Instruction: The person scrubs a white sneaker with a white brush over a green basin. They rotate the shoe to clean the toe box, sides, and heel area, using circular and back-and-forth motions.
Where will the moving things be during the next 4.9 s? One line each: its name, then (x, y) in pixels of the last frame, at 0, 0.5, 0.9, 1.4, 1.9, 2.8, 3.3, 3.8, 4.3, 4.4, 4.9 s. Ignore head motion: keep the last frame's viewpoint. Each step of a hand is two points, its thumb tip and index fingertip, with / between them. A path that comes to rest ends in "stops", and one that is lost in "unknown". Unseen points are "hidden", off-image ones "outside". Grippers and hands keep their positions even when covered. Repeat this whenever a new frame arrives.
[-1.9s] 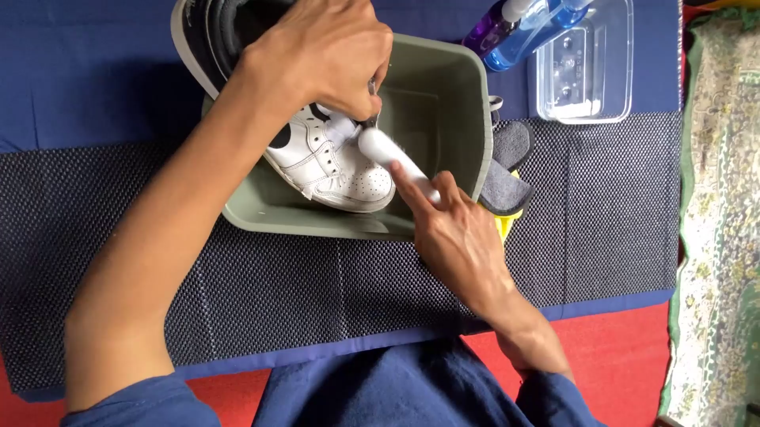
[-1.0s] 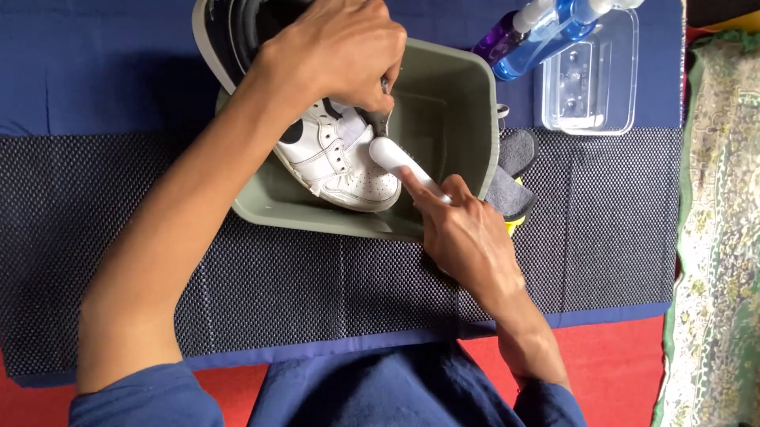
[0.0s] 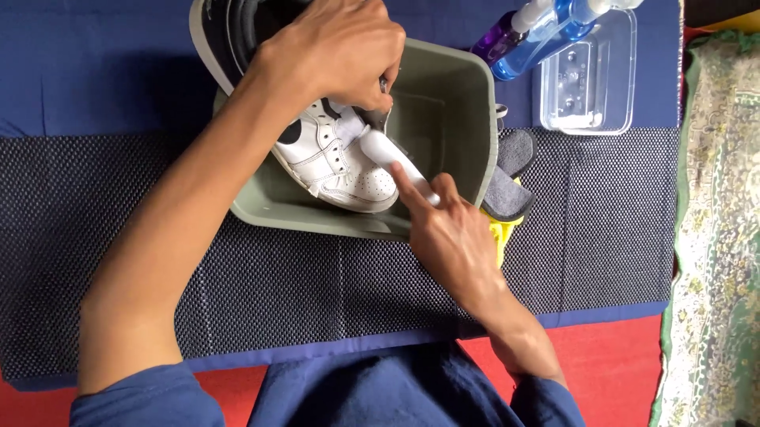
white scrub brush: (413, 179) (414, 175) (418, 182) (412, 178) (410, 167) (406, 169) (413, 180) (414, 176) (426, 166) (407, 182) (416, 169)
right hand: (427, 214)/(397, 162) (423, 207)/(400, 160) (430, 213)/(404, 163) (428, 214)/(397, 160) (419, 201)/(398, 147) (414, 202)/(391, 148) (421, 210)/(397, 164) (421, 205)/(397, 160) (431, 190)/(413, 150) (412, 204)/(391, 162) (420, 195)/(398, 153)

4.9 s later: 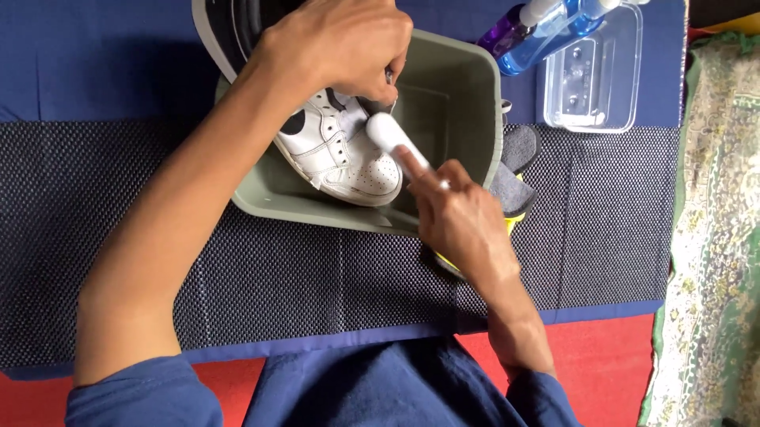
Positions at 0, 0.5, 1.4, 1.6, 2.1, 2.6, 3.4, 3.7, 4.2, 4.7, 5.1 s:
white scrub brush: (420, 164) (422, 163) (418, 177) (411, 162) (417, 169) (490, 183) (465, 149) (459, 161) (466, 154) (463, 146) (497, 164)
left hand: (380, 88)/(380, 80) (376, 89)/(382, 78) (379, 93)/(380, 78) (379, 92)/(381, 79) (378, 90)/(380, 77) (383, 86)/(385, 79) (382, 76)/(385, 79) (379, 71)/(382, 75) (379, 86)/(384, 83) (383, 80)/(386, 81) (353, 56)/(370, 65)
right hand: (423, 190)/(403, 147) (428, 188)/(405, 150) (429, 204)/(400, 161) (422, 194)/(397, 144) (421, 194)/(400, 154) (486, 195)/(469, 150) (460, 164)/(434, 145) (457, 179)/(426, 164) (463, 177)/(426, 169) (462, 167)/(426, 166) (498, 181)/(467, 164)

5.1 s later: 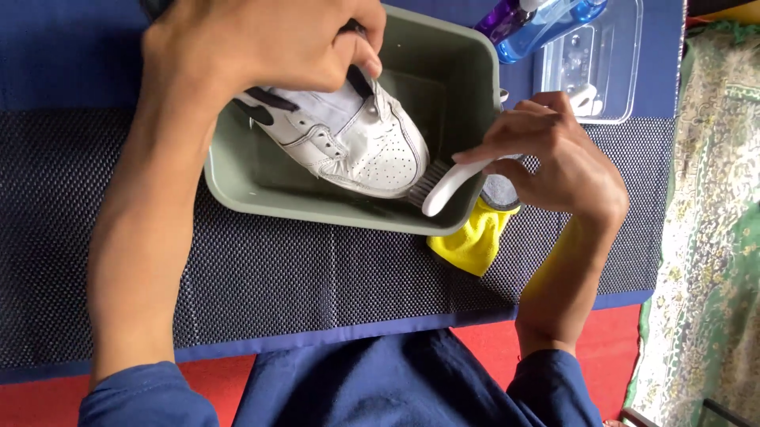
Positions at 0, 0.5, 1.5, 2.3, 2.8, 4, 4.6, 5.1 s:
white and black sneaker: (311, 109) (278, 82) (261, 81) (254, 83) (257, 83) (263, 86) stops
white scrub brush: (493, 157) (501, 136) (487, 129) (422, 162) (434, 165) (424, 169) (428, 160) (444, 179)
left hand: (345, 43)/(363, 53) (313, 79)/(305, 86) (323, 111)/(328, 107) (320, 76)/(330, 88) (326, 67)/(333, 90) (331, 65)/(344, 82) (334, 74)/(341, 90) (328, 81)/(336, 92)
right hand: (493, 174)/(463, 157) (487, 158)/(483, 109) (486, 155)/(491, 102) (419, 187)/(429, 131) (431, 186)/(437, 136) (414, 174)/(429, 141) (420, 167)/(434, 128) (439, 187)/(446, 150)

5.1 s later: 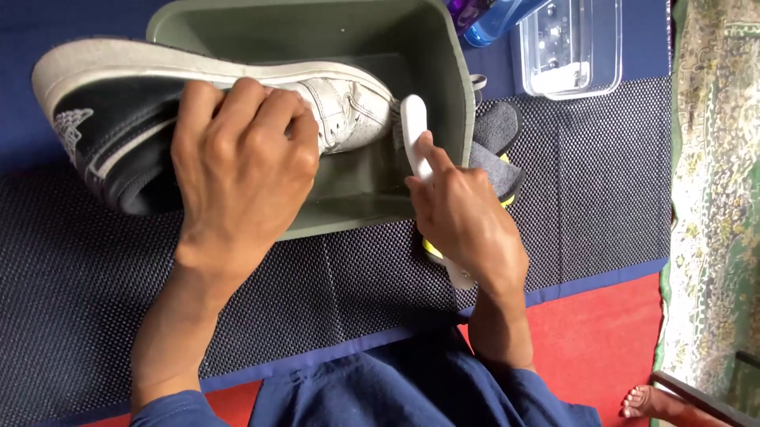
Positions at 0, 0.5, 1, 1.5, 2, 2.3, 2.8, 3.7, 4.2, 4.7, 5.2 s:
white and black sneaker: (211, 116) (222, 86) (223, 78) (222, 89) (232, 121) (297, 135) (297, 193) (283, 152) stops
white scrub brush: (427, 176) (457, 151) (461, 150) (452, 161) (452, 172) (456, 163) (438, 159) (438, 199) (468, 210) (421, 248) (439, 214)
left hand: (279, 98)/(289, 109) (307, 130)/(300, 85) (290, 165)/(249, 66) (267, 65)/(224, 92) (155, 26)/(131, 95) (218, 43)/(194, 114) (174, 62)/(174, 122) (219, 37)/(201, 87) (340, 303)/(316, 225) (334, 282)/(325, 198) (329, 276)/(328, 198)
right hand: (422, 185)/(425, 144) (453, 173)/(465, 109) (453, 169)/(459, 114) (448, 184)/(452, 127) (460, 195)/(446, 151) (426, 192)/(439, 134) (428, 175)/(438, 156) (423, 221)/(431, 189) (450, 230)/(445, 196) (382, 275)/(386, 237) (402, 249)/(400, 217)

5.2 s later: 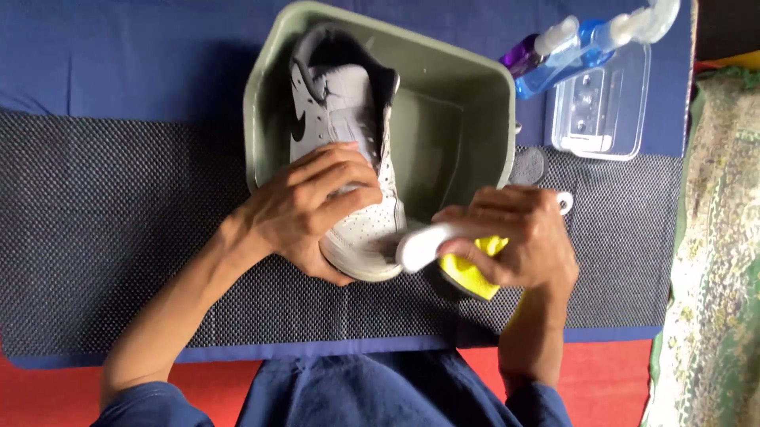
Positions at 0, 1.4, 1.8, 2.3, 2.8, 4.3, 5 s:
white scrub brush: (475, 229) (476, 222) (461, 241) (462, 256) (468, 246) (470, 199) (465, 223)
right hand: (435, 254)/(438, 225) (429, 254)/(434, 229) (426, 257)/(427, 236) (416, 257)/(426, 246) (419, 272)/(430, 241) (444, 225)/(433, 210) (442, 238)/(432, 228)

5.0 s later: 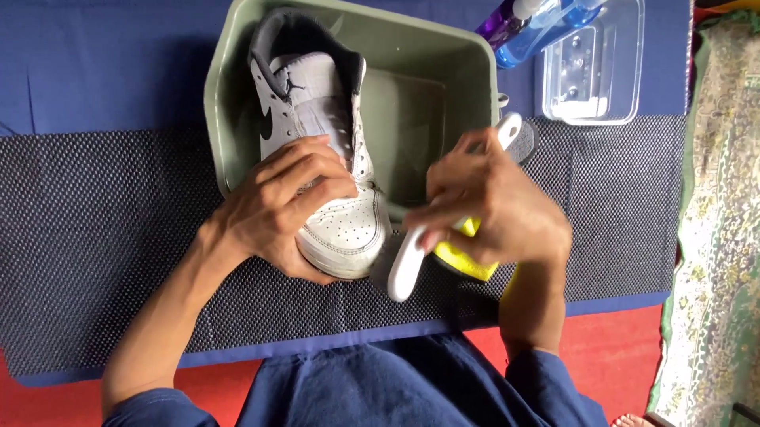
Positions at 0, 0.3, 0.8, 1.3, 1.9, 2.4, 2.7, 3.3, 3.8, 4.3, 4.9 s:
white scrub brush: (446, 211) (458, 195) (454, 209) (447, 247) (440, 247) (469, 255) (457, 258) (450, 254) (470, 256) (451, 250) (465, 243)
left hand: (343, 262)/(354, 188) (340, 264)/(355, 187) (344, 263)/(354, 188) (360, 275)/(358, 190) (361, 217)/(366, 185) (366, 259)/(365, 187) (366, 266)/(364, 185) stops
right hand: (425, 228)/(414, 219) (423, 226)/(416, 212) (416, 237)/(412, 220) (388, 251)/(395, 230) (375, 241)/(382, 217) (389, 245)/(401, 225) (384, 242)/(392, 221) (376, 234)/(395, 221) (386, 236)/(405, 220) (387, 242)/(402, 229) (398, 240)/(410, 223)

